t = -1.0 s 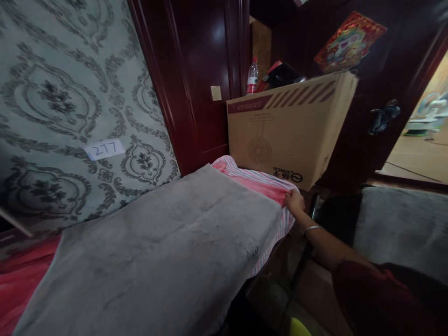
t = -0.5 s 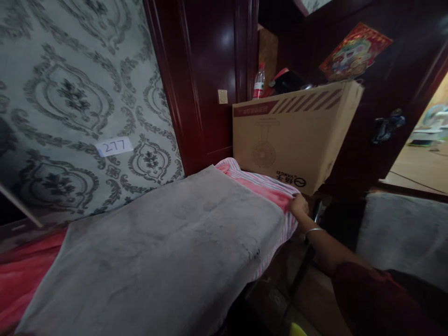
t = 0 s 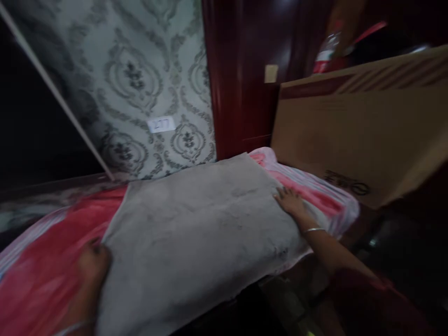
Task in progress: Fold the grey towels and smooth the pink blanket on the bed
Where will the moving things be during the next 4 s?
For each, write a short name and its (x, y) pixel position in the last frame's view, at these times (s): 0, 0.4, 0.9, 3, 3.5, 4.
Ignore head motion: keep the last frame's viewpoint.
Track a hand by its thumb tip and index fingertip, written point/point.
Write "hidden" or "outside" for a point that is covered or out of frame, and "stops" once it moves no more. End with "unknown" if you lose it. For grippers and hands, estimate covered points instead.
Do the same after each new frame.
grey towel: (199, 229) (218, 230) (217, 228) (201, 232) (198, 226) (199, 226)
left hand: (100, 248)/(101, 238) (100, 251)/(97, 244) (99, 251)/(97, 244) (117, 231)/(113, 230) (116, 242)/(116, 235) (107, 240)/(105, 233)
right hand: (274, 196)/(276, 190) (276, 196)/(281, 191) (277, 197)/(280, 193) (273, 184)/(274, 179) (277, 186)/(274, 181) (280, 184)/(279, 181)

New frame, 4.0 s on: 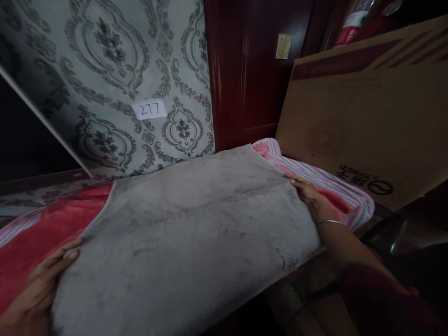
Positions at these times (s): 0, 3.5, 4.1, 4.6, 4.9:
grey towel: (196, 229) (199, 236) stops
left hand: (81, 255)/(80, 244) (81, 263)/(83, 260) (130, 249)/(135, 237) (124, 244)/(130, 241) (122, 245)/(127, 240)
right hand: (288, 182)/(286, 178) (287, 190)/(283, 181) (254, 204)/(248, 198) (260, 200)/(255, 198) (261, 199)/(256, 196)

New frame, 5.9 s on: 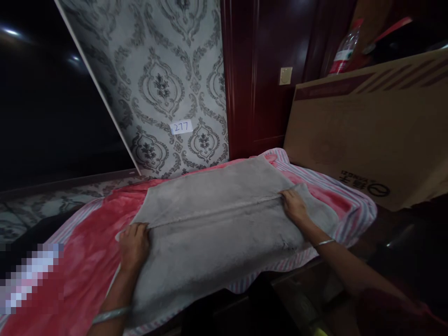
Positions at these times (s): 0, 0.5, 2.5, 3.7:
grey towel: (221, 222) (215, 223) (205, 201) (209, 220)
left hand: (147, 227)/(150, 225) (135, 236)/(140, 230) (85, 165)/(76, 167) (122, 260)/(134, 248)
right hand: (283, 196)/(276, 194) (290, 196)/(283, 194) (293, 131)/(292, 126) (286, 213)/(275, 205)

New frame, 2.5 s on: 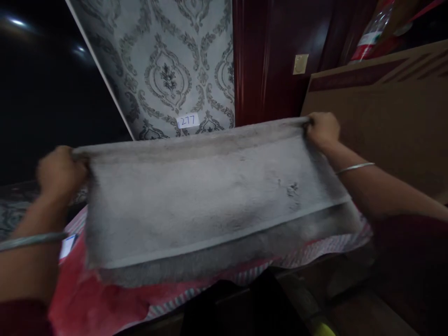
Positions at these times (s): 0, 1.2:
grey towel: (214, 198) (215, 216)
left hand: (95, 160)/(86, 162) (133, 252)/(143, 240)
right hand: (307, 126)/(306, 120) (295, 211)/(283, 203)

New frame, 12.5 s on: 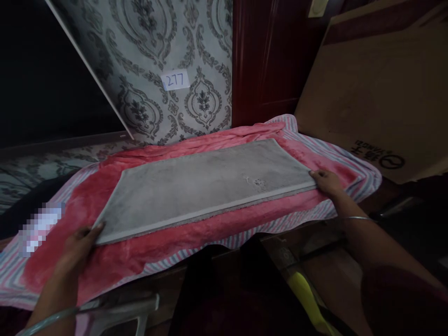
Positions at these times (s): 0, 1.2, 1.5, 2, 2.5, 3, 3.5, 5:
grey towel: (206, 189) (201, 188) (201, 188) (201, 188) (203, 187) (191, 186) stops
left hand: (106, 221)/(99, 233) (87, 222)/(80, 216) (190, 199)/(188, 183) (203, 217)/(204, 204) (201, 215)/(203, 215) (186, 222)/(188, 222) (183, 207)/(181, 194) (218, 176)/(217, 165)
right hand: (310, 173)/(312, 180) (303, 171)/(302, 167) (223, 185)/(219, 175) (221, 212)/(216, 198) (226, 208)/(221, 210) (253, 204)/(247, 203) (267, 187)/(266, 177) (259, 157)/(260, 150)

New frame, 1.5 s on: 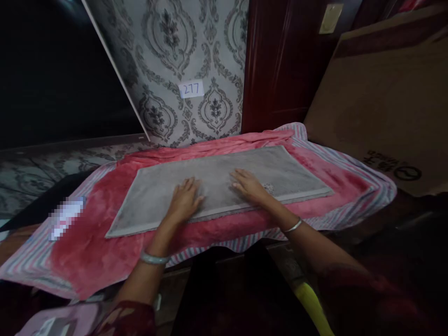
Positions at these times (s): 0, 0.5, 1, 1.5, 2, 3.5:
grey towel: (217, 187) (217, 187) (215, 187) (202, 186) stops
left hand: (201, 198)/(200, 183) (213, 216)/(213, 203) (211, 213)/(213, 214) (197, 219)/(198, 219) (194, 206)/(192, 193) (228, 178)/(227, 168)
right hand: (233, 186)/(229, 177) (230, 212)/(226, 199) (235, 209)/(230, 211) (262, 207)/(256, 205) (276, 192)/(275, 181) (269, 162)/(269, 155)

